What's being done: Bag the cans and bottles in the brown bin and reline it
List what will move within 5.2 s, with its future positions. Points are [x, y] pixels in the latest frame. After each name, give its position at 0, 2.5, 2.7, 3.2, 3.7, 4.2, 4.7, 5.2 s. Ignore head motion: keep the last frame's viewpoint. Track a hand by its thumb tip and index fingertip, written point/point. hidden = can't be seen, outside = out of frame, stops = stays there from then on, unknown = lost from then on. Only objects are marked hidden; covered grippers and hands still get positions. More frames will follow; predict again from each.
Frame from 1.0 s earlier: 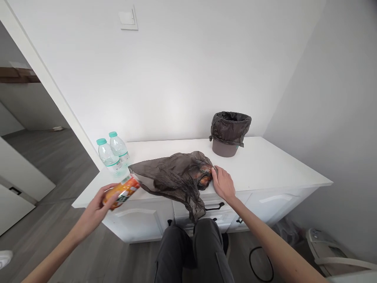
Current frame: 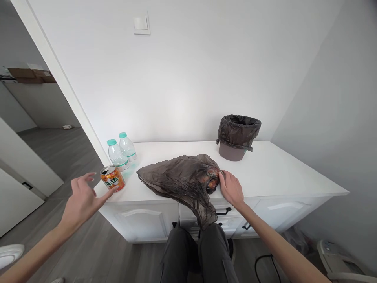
dark translucent plastic bag: [183, 179] [182, 178] [187, 182] [189, 187] [191, 186] [191, 184] [194, 191] [180, 192]
orange soda can: [212, 180] hidden hidden [141, 155] [143, 165] [139, 162] stops
right hand: [221, 174]/[221, 171] [223, 176]/[222, 177] [223, 177]/[222, 178] [227, 175]/[226, 177] [228, 174]/[227, 177] [227, 174]/[226, 177] [235, 201]/[235, 204] [213, 181]/[214, 176]

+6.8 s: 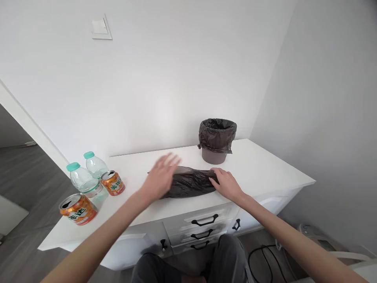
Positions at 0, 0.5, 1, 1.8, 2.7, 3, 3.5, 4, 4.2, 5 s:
dark translucent plastic bag: [188, 182] [184, 190] [171, 208] [171, 202] [176, 191] [174, 193] [209, 185] [233, 176] [238, 174] [238, 177]
left hand: [168, 173]/[177, 159] [173, 193]/[176, 183] unknown
right hand: [210, 178]/[209, 173] [213, 193]/[212, 181] [169, 178]/[169, 182] [189, 199]/[188, 200] [174, 195]/[172, 186] [185, 191]/[186, 179] [220, 183]/[219, 180] [217, 180]/[222, 171] [224, 177]/[228, 170] [203, 192]/[205, 179]

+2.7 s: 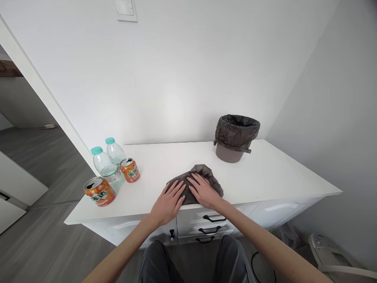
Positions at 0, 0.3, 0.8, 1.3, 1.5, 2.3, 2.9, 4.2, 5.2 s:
dark translucent plastic bag: [194, 183] [193, 185] [226, 181] [252, 175] [257, 173] [259, 177] stops
left hand: [184, 199]/[188, 185] [184, 200]/[188, 186] [178, 192]/[179, 182] [179, 193]/[180, 185] [180, 194]/[179, 185] [147, 195]/[136, 172] [155, 207]/[143, 184] [158, 191]/[153, 175] [156, 193]/[145, 174]
right hand: [191, 187]/[187, 178] [201, 184]/[202, 172] [238, 181]/[236, 177] [233, 177]/[238, 169] [241, 175]/[244, 168] [220, 187]/[222, 175] [208, 195]/[210, 184] [209, 196]/[211, 183] [233, 132]/[236, 129]

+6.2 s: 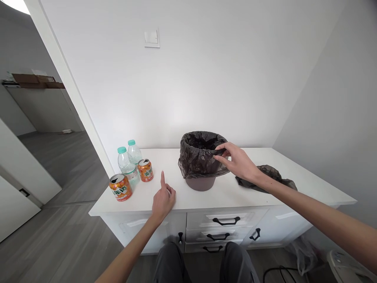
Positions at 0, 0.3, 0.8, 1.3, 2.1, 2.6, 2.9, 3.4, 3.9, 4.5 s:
clear bottle with teal cap: [127, 166] [127, 166] [127, 166] [127, 166] [127, 166] [128, 166] [122, 160] [161, 92] [197, 138] [194, 145]
left hand: [171, 189]/[161, 172] [171, 189]/[162, 173] [171, 189]/[163, 172] [172, 190]/[164, 173] [121, 174]/[100, 159] [128, 150]/[121, 145] [117, 144]/[111, 141] [152, 68]/[144, 57] [203, 129]/[200, 126] [197, 148]/[195, 143]
right hand: [215, 155]/[215, 151] [222, 156]/[225, 145] [228, 176]/[228, 182] [228, 176]/[228, 184] [228, 179]/[229, 185] [229, 178]/[229, 185] [229, 178]/[229, 185] stops

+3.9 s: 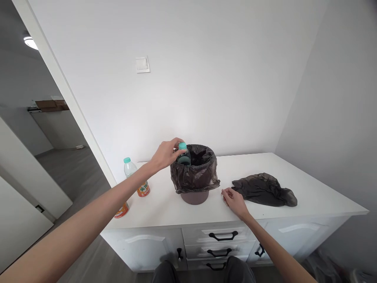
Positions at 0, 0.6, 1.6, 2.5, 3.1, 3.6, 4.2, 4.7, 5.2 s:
orange soda can: [121, 211] [121, 211] [121, 211] [121, 211] [121, 211] [121, 211] [121, 211] [152, 152] [198, 162]
orange soda can: [143, 189] [143, 189] [143, 189] [143, 189] [143, 186] [182, 142] [191, 163] [191, 163] hidden
left hand: [187, 150]/[185, 146] [186, 166]/[185, 160] [128, 164]/[130, 159] [206, 158]/[207, 154] [146, 184]/[145, 176] [181, 145]/[172, 134] [131, 193]/[126, 183] [151, 156]/[140, 147] [160, 160]/[156, 154]

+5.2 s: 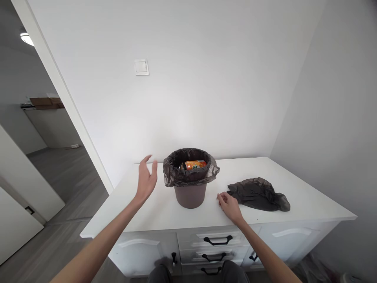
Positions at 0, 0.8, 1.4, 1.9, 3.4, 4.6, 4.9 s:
left hand: [157, 165]/[152, 157] [144, 209]/[141, 201] [143, 210]/[140, 202] [143, 210]/[140, 202] [144, 211]/[141, 201] stops

